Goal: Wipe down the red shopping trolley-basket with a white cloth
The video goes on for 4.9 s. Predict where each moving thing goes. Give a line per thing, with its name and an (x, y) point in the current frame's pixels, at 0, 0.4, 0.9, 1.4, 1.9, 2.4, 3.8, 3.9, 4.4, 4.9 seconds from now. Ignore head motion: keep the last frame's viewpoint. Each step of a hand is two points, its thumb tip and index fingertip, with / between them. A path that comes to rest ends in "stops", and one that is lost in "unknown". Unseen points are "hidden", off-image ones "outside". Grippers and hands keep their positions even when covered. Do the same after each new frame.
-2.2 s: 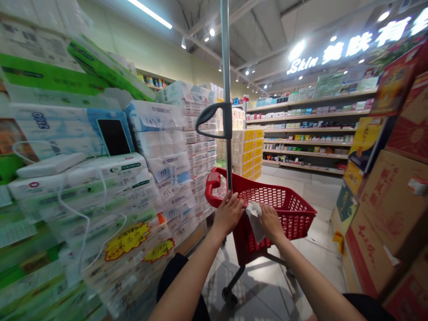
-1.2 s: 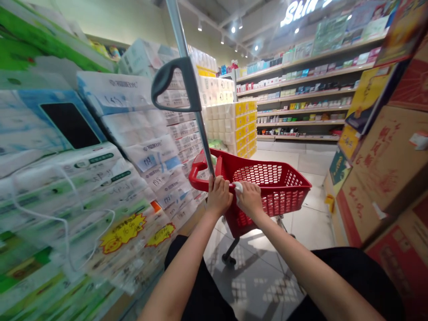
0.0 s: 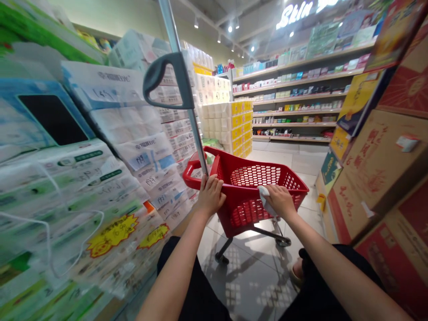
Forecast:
red shopping trolley: (246, 192) (241, 188) (236, 190) (236, 190) (234, 190) (234, 189) stops
white cloth: (265, 198) (251, 195) (282, 206) (241, 198) (273, 204) (244, 201) (267, 210) (264, 210) (256, 212) (266, 217)
left hand: (222, 193)/(224, 183) (246, 198)/(246, 189) (237, 202)/(240, 193) (235, 203)/(239, 192) (239, 204)/(239, 193) (237, 204)/(239, 193) (233, 200)/(232, 189) (240, 205)/(239, 190) (243, 209)/(246, 197) (244, 204)/(236, 197)
right hand: (263, 193)/(263, 188) (252, 195)/(251, 190) (282, 203)/(280, 198) (243, 206)/(240, 190) (274, 206)/(273, 191) (246, 199)/(246, 192) (273, 209)/(271, 205) (270, 207)/(269, 203) (265, 214)/(259, 204) (269, 213)/(264, 208)

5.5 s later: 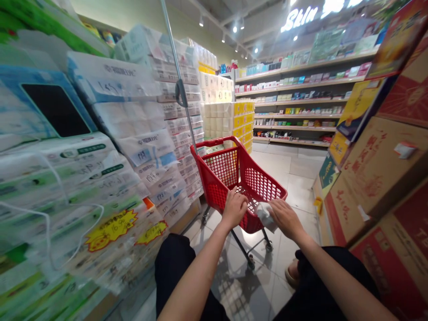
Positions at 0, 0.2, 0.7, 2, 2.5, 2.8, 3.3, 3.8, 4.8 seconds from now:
white cloth: (265, 214) (269, 209) (258, 219) (250, 217) (254, 221) (246, 221) (244, 221) (252, 223) (255, 224)
left hand: (245, 203)/(247, 205) (244, 203)/(246, 206) (234, 210)/(235, 211) (226, 203)/(230, 202) (239, 215)/(234, 220) (236, 213)/(232, 220) (236, 214)/(236, 216) (235, 213)/(236, 212) (234, 216)/(232, 223)
right hand: (268, 210)/(265, 208) (274, 205)/(270, 203) (261, 215)/(262, 216) (254, 215)/(255, 216) (256, 221)/(252, 215) (250, 221)/(245, 216) (250, 221)/(244, 214) (258, 224)/(249, 215) (257, 221)/(252, 218)

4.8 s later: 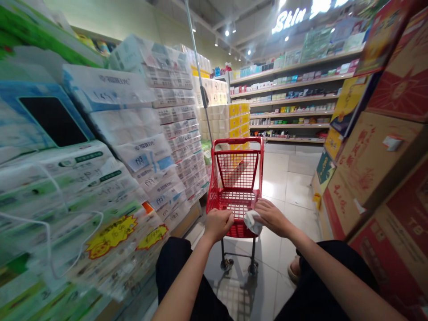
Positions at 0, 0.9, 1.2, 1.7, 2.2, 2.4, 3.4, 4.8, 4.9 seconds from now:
white cloth: (253, 221) (253, 204) (247, 218) (242, 218) (253, 199) (250, 203) (232, 218) (228, 210) (226, 219)
left hand: (232, 215)/(231, 221) (230, 216)/(229, 222) (226, 212)/(224, 219) (236, 215)/(239, 216) (237, 213)/(239, 217) (236, 212)/(236, 216) (224, 209)/(223, 213) (228, 223)/(226, 221) (225, 225)/(225, 224)
right hand: (255, 217)/(251, 215) (258, 199)/(252, 197) (249, 213)/(246, 210) (244, 219)/(244, 217) (257, 194)/(251, 190) (254, 199)/(249, 195) (235, 224)/(231, 213) (239, 206)/(234, 208) (226, 211)/(227, 209)

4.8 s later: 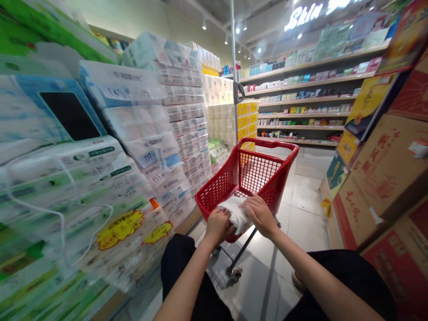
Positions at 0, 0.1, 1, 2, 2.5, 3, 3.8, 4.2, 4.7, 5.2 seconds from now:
red shopping trolley: (249, 188) (249, 187) (251, 189) (254, 189) (258, 189) (265, 192) (252, 192) stops
white cloth: (235, 212) (232, 221) (235, 223) (244, 214) (253, 209) (276, 200) (252, 200) (271, 195) (270, 195) (250, 203)
left hand: (234, 225)/(232, 223) (231, 227)/(231, 226) (234, 226)/(231, 224) (237, 225)/(233, 226) (231, 222)/(229, 221) (229, 222)/(225, 221) (238, 216)/(239, 200) (241, 216)/(240, 199) (236, 215)/(237, 199) (241, 215)/(242, 199)
right hand: (246, 209)/(241, 211) (233, 213)/(234, 211) (230, 216)/(235, 215) (243, 219)/(243, 210) (245, 208)/(248, 205) (273, 200)/(272, 197) (256, 202)/(253, 196) (262, 198)/(260, 190) (272, 195)/(264, 188) (251, 204)/(249, 199)

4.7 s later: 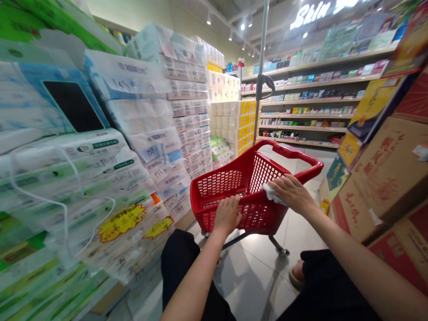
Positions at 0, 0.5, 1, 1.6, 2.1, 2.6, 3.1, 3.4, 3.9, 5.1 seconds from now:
red shopping trolley: (253, 189) (255, 189) (257, 188) (256, 189) (257, 190) (259, 190) (258, 183) (256, 179) (255, 174) (249, 165)
white cloth: (272, 193) (252, 201) (268, 197) (280, 189) (262, 197) (275, 202) (256, 196) (257, 190) (243, 199) (262, 188)
left hand: (238, 212)/(239, 196) (242, 212)/(244, 197) (244, 210)/(246, 196) (244, 210)/(247, 197) (242, 209)/(244, 195) (241, 204)/(247, 191) (224, 214)/(224, 207) (230, 209)/(229, 204) (235, 203)/(237, 203) (243, 187)/(242, 183)
right hand: (275, 193)/(266, 186) (253, 202)/(252, 196) (260, 198)/(260, 191) (279, 187)/(277, 182) (265, 198)/(263, 193) (249, 205)/(247, 196) (253, 192)/(254, 191) (254, 185)/(255, 186) (242, 194)/(242, 192) (258, 183)/(261, 183)

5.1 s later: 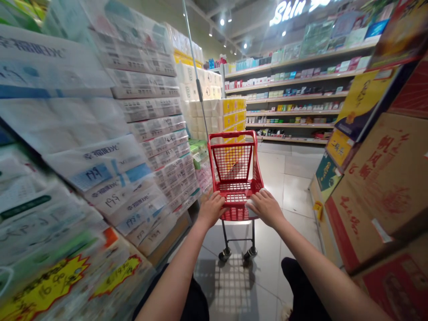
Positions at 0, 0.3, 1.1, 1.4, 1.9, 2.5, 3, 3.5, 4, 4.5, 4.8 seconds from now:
red shopping trolley: (235, 178) (233, 179) (235, 181) (235, 182) (234, 182) (236, 183) (234, 182) (230, 184) (233, 187) (247, 186) (249, 186)
white cloth: (252, 210) (264, 209) (264, 206) (251, 215) (263, 198) (263, 214) (262, 212) (252, 208) (242, 193) (246, 215) (263, 194)
left hand: (229, 208)/(228, 203) (232, 209)/(230, 208) (236, 216)/(234, 214) (234, 217)/(232, 215) (236, 217)/(233, 216) (237, 221)/(231, 219) (246, 218)/(245, 211) (247, 230)/(248, 219) (235, 222)/(228, 227) (244, 228)/(231, 219) (247, 227)/(233, 220)
right hand: (247, 204)/(251, 202) (237, 207)/(240, 205) (251, 214)/(247, 205) (251, 215)/(246, 206) (273, 198)/(265, 193) (264, 209)/(259, 204) (262, 205)/(258, 205) (257, 200)/(249, 196) (252, 190)/(246, 186) (246, 221)/(243, 213) (271, 192)/(265, 187)

